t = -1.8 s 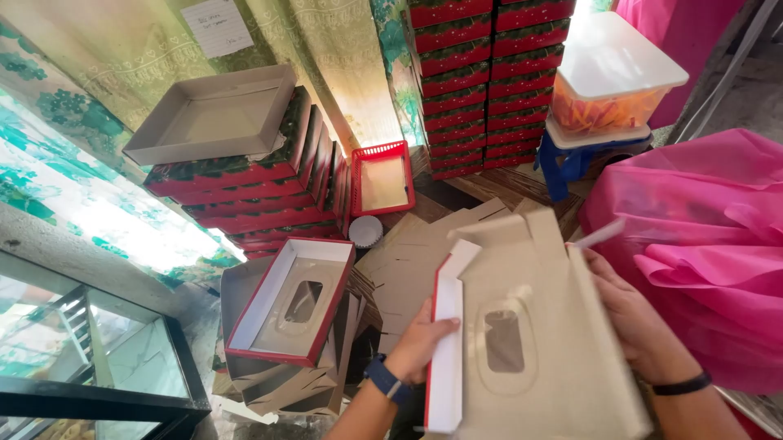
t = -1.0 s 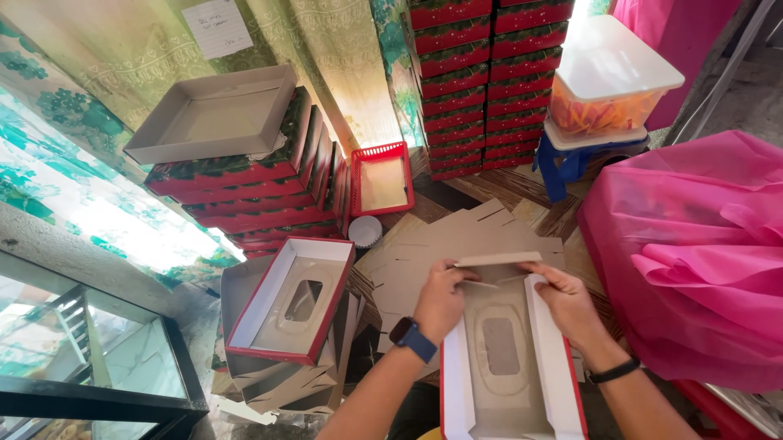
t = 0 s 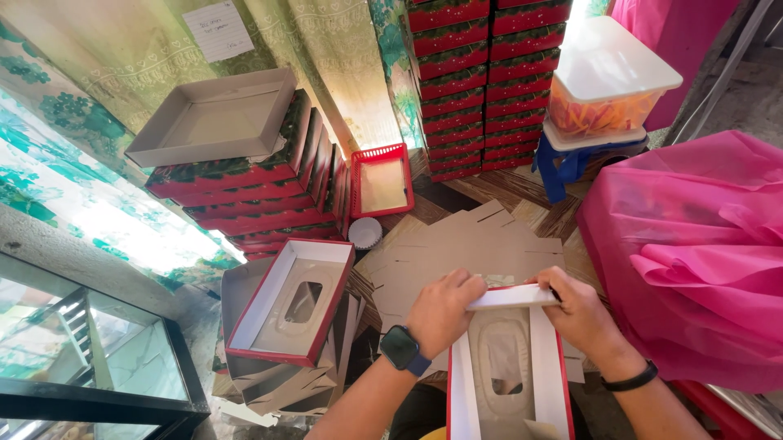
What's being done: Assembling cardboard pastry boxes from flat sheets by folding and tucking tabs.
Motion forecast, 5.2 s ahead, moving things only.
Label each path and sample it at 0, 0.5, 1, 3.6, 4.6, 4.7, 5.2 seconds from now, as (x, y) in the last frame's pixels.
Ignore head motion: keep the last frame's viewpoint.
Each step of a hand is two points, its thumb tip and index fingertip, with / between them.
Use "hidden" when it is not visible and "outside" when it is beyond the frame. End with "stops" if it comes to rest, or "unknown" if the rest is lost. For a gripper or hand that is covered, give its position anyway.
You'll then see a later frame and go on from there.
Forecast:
red windowed box lid: (505, 361) (506, 365) (501, 365) (549, 290) (494, 348) (491, 353) (489, 355)
left hand: (474, 299)/(476, 296) (478, 298)/(483, 288) (499, 298)/(492, 287) (616, 331)/(502, 338) (437, 306)/(454, 286) (441, 306)/(460, 288) (459, 296)/(443, 274)
right hand: (542, 298)/(541, 288) (528, 302)/(532, 278) (529, 310)/(521, 262) (619, 305)/(626, 292) (534, 294)/(532, 268) (530, 302)/(519, 277) (513, 290)/(523, 277)

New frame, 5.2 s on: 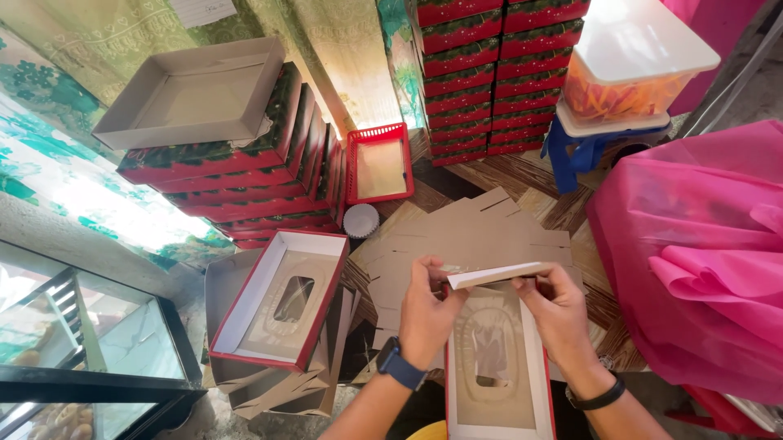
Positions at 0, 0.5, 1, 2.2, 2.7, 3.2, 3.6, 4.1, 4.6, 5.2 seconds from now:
red windowed box lid: (493, 354) (491, 365) (495, 376) (460, 372) (477, 369) (498, 316) (494, 290) (487, 290) (509, 342) (487, 299)
red windowed box lid: (283, 298) (283, 298) (283, 298) (283, 298) (283, 298) (283, 298) (283, 298) (322, 257) (480, 291) (461, 315)
left hand: (463, 292)/(446, 268) (453, 300)/(461, 296) (456, 297)/(465, 286) (465, 297)/(454, 275) (464, 317)/(484, 283) (437, 323)/(424, 282) (365, 309)/(355, 285) (358, 309)/(362, 298) (445, 332)/(464, 331) (426, 352)/(438, 357)
right hand: (520, 285)/(531, 272) (527, 305)/(528, 297) (515, 293)/(511, 276) (503, 308)/(519, 302) (542, 293)/(539, 271) (583, 275)/(580, 270) (556, 299)/(568, 283) (555, 298)/(565, 282) (556, 296)/(556, 273) (552, 290)/(532, 262)

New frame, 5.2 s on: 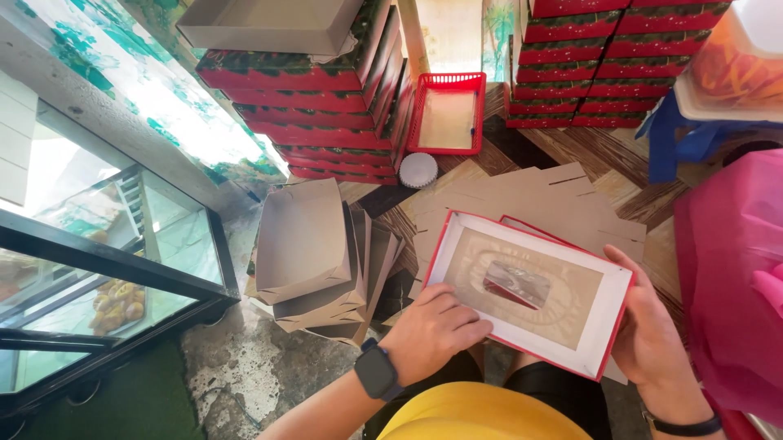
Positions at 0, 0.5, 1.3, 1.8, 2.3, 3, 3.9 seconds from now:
red windowed box lid: (526, 291) (577, 267) (599, 284) (560, 227) (547, 360) (554, 283) (564, 278)
plain cardboard box tray: (302, 238) (303, 227) (497, 252) (539, 278) (524, 276) (557, 366) (560, 361)
left hand: (474, 319)/(486, 327) (319, 281)/(311, 275) (399, 215)/(409, 206) (442, 216)/(452, 215) (462, 227)/(449, 205) (524, 293)/(524, 283) (530, 289)/(509, 245)
right hand: (627, 288)/(606, 254) (666, 280)/(660, 265) (655, 268)/(642, 266) (622, 279)/(635, 250) (601, 301)/(590, 285) (608, 294)/(584, 293) (610, 294)/(609, 267)

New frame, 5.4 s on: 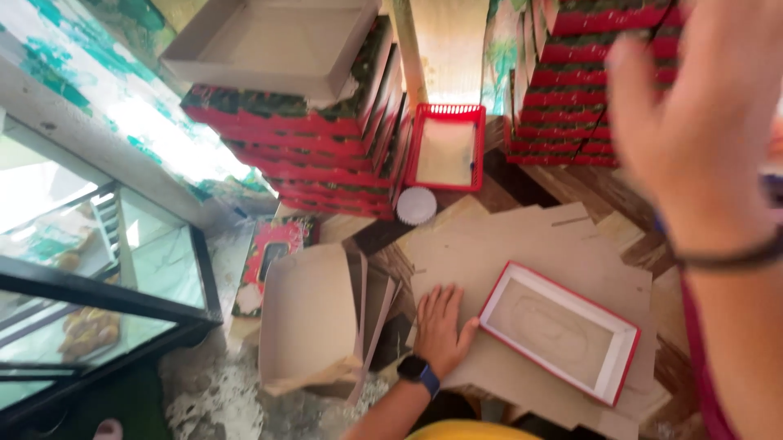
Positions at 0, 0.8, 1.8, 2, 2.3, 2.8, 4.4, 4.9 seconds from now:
red windowed box lid: (558, 330) (560, 332) (544, 417) (548, 419) (527, 416) (535, 397) hidden hidden
plain cardboard box tray: (311, 315) (320, 314) (429, 426) (429, 416) (452, 323) hidden hidden hidden
left hand: (474, 319)/(461, 289) (278, 362)/(271, 370) (446, 359)/(459, 343) (448, 343)/(457, 336) (461, 323)/(447, 333) (445, 340)/(457, 310) (472, 312)/(464, 281) (475, 320)/(467, 289)
right hand: (592, 99)/(624, 49) (621, 408)/(601, 396) (642, 338)/(580, 328) (640, 343)/(579, 328) (614, 355)/(575, 327) (593, 356)/(590, 326) unknown

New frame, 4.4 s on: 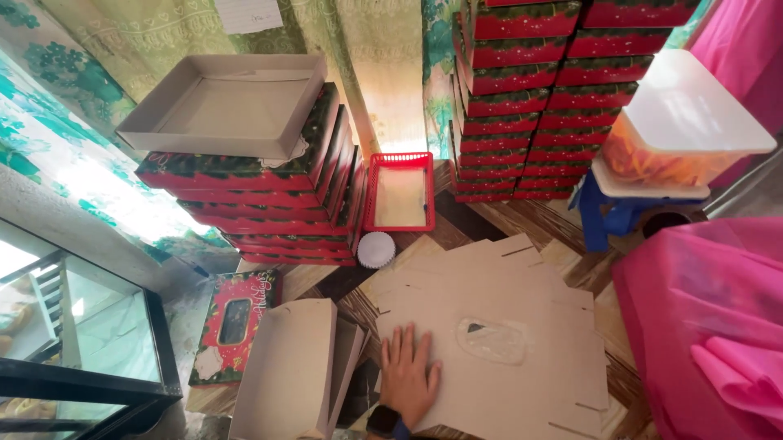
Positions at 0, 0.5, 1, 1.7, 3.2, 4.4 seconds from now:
stack of flat cardboard box blanks: (492, 336) (492, 336) (492, 336) (491, 354) (518, 336) (510, 356)
left hand: (437, 364)/(426, 332) (441, 372)/(430, 340) (437, 367)/(427, 338) outside/(478, 427) outside/(426, 433) (410, 365)/(390, 329)

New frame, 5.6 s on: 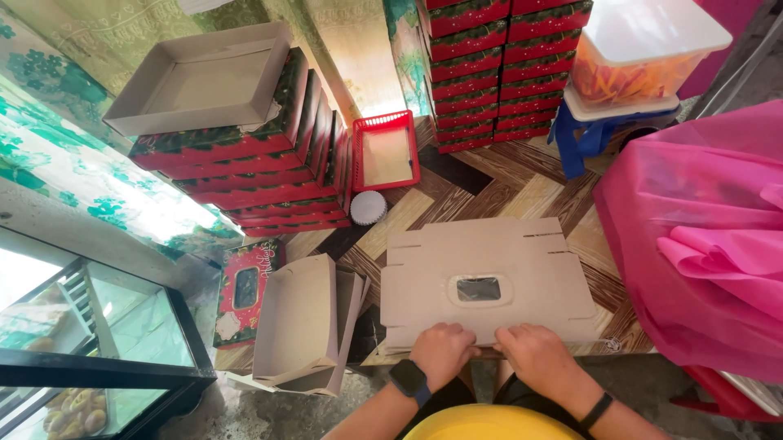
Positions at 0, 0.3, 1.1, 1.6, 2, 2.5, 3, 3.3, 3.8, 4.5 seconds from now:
stack of flat cardboard box blanks: (483, 284) (481, 285) (475, 283) (478, 282) (476, 283) (503, 276) (507, 263) (508, 257) (504, 251) (498, 275)
left hand: (477, 349)/(463, 345) (477, 349)/(469, 328) (468, 306)/(465, 278) (466, 303)/(458, 272) (507, 323)/(496, 314) (515, 302)/(514, 291) (392, 243)/(388, 242) (414, 261)/(411, 251) (389, 235)/(383, 225) (484, 352)/(475, 322)
right hand: (497, 346)/(507, 345) (488, 338)/(494, 319) (481, 308)/(479, 284) (477, 318)/(479, 279) (518, 319)/(525, 312) (546, 294)/(551, 265) (505, 365)/(502, 344) (581, 289)/(577, 272) (617, 302)/(625, 278) (496, 344)/(492, 329)

